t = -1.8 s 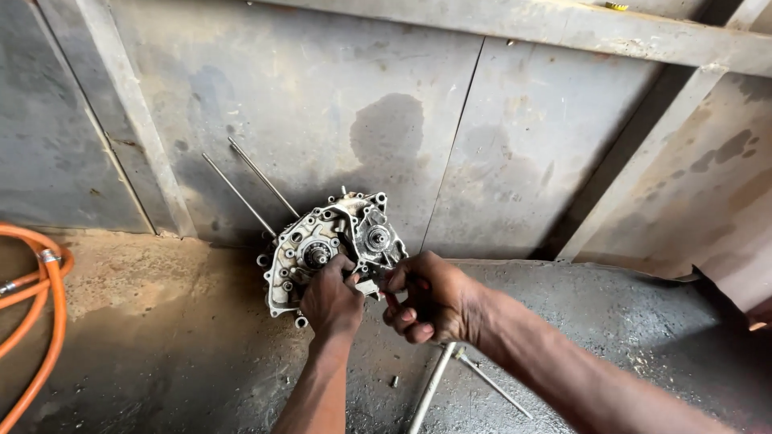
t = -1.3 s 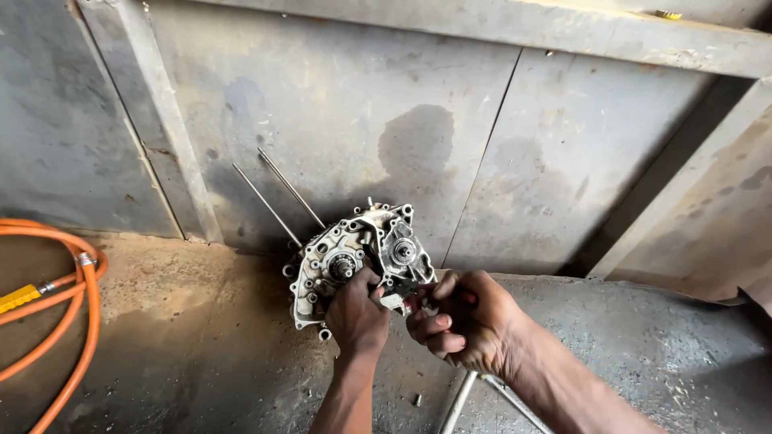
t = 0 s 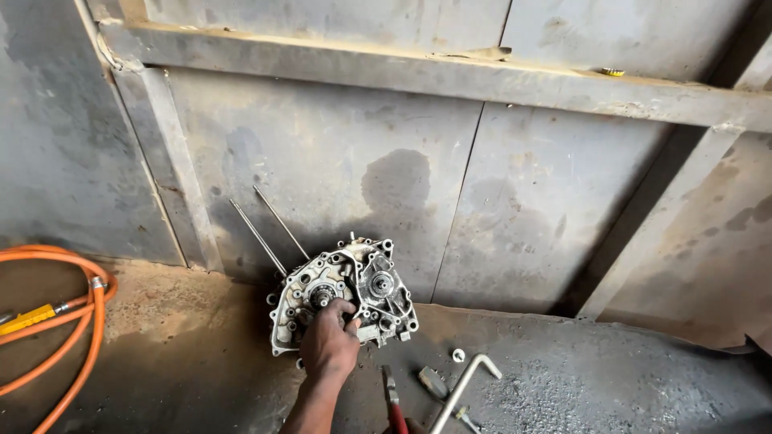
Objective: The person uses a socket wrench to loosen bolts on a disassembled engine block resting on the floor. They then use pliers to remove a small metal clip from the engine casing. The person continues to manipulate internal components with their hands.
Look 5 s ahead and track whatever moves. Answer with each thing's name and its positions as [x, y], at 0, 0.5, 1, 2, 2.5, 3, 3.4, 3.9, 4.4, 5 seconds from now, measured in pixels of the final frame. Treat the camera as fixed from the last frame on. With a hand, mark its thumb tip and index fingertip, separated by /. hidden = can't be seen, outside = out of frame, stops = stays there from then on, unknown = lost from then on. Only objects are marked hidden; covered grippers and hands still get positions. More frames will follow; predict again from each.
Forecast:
red-handled pliers: hidden hidden [395, 391] [395, 391] [395, 391] [395, 391] [395, 391] [395, 391] [385, 388] [392, 362]
left hand: [357, 326]/[355, 310] [377, 322]/[382, 312] [378, 324]/[377, 315] [372, 331]/[381, 314] [362, 344]/[382, 311] [386, 329]/[380, 321] [390, 323]/[384, 319] [383, 332]/[385, 318] [375, 334]/[368, 308] [365, 334]/[366, 304]

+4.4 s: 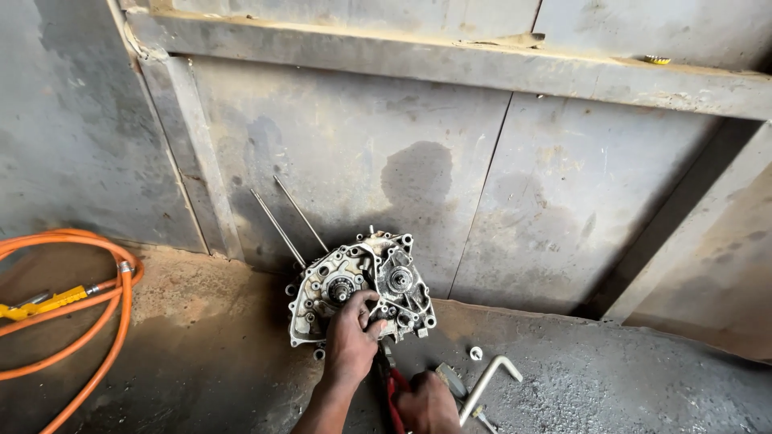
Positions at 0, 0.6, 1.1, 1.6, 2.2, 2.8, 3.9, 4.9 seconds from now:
red-handled pliers: [393, 379] [399, 355] [391, 336] [403, 340] [411, 365] [416, 372] [425, 353] [433, 432]
left hand: [385, 324]/[379, 298] [376, 324]/[377, 294] [378, 322]/[376, 293] [386, 319]/[381, 296] [384, 329]/[383, 303] [379, 326]/[380, 299] [393, 287]/[384, 260] [391, 294]/[385, 260]
right hand: [399, 384]/[404, 398] [417, 390]/[384, 358] [425, 377]/[390, 337] [432, 367]/[401, 334] [428, 355]/[408, 337] [410, 336]/[432, 344] [418, 335]/[436, 344] [424, 420]/[394, 378]

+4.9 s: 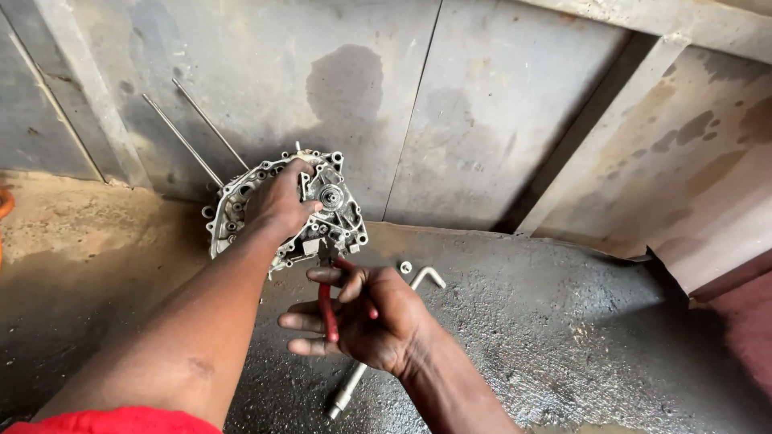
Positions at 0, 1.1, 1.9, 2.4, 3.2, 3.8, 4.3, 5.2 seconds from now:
red-handled pliers: [337, 283] [333, 258] [324, 257] [333, 256] [333, 289] [328, 255] stops
right hand: [344, 307]/[315, 276] [332, 263]/[321, 250] [324, 269]/[313, 251] [345, 259]/[323, 243] [342, 320]/[311, 284] [343, 263]/[312, 239] [328, 273]/[318, 253] [333, 262]/[318, 242]

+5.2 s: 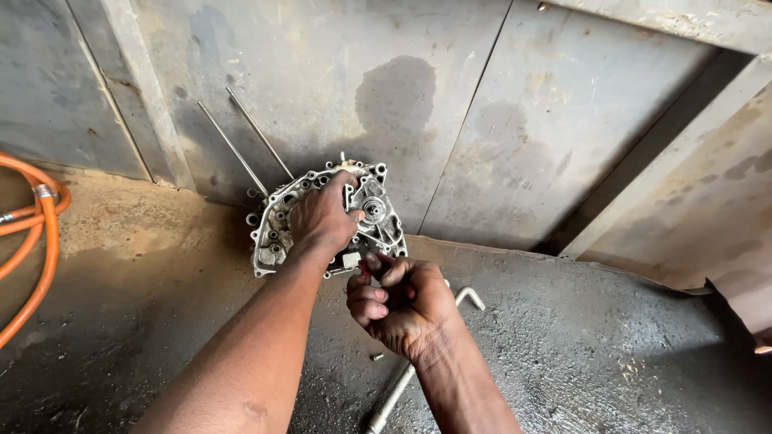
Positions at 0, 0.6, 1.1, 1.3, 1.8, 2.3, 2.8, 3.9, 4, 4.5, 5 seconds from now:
red-handled pliers: [378, 272] [373, 270] [369, 271] [378, 279] [391, 331] [365, 280] [373, 279] [372, 288] [374, 288] [383, 265] [379, 289]
right hand: [384, 284]/[369, 262] [377, 305]/[368, 278] [376, 301]/[366, 276] [385, 304]/[367, 276] [397, 370]/[371, 327] [382, 304]/[353, 266] [384, 291]/[370, 265] [374, 294]/[355, 281] [378, 300]/[358, 280] [389, 276]/[368, 250] [379, 285]/[366, 283]

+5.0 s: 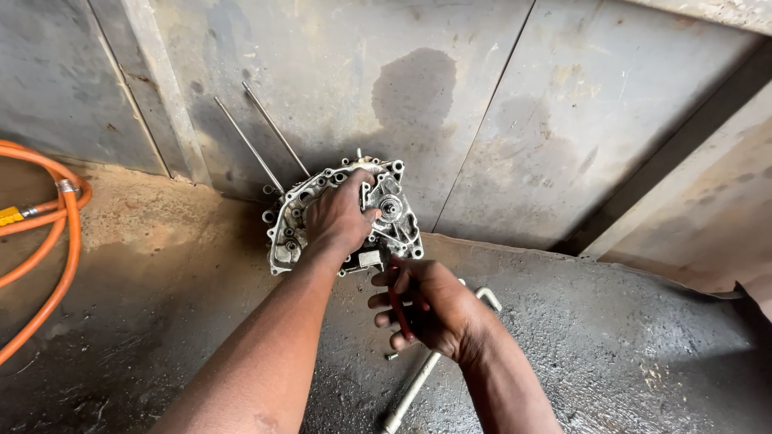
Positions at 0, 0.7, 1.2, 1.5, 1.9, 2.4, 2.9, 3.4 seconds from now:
red-handled pliers: [397, 291] [395, 285] [395, 273] [387, 291] [402, 269] [391, 278] stops
right hand: [397, 286]/[383, 284] [393, 296]/[377, 280] [396, 280]/[382, 260] [383, 272]/[370, 282] [406, 274]/[390, 263] [390, 287]/[383, 273] [389, 291]/[372, 274] [392, 293]/[391, 273]

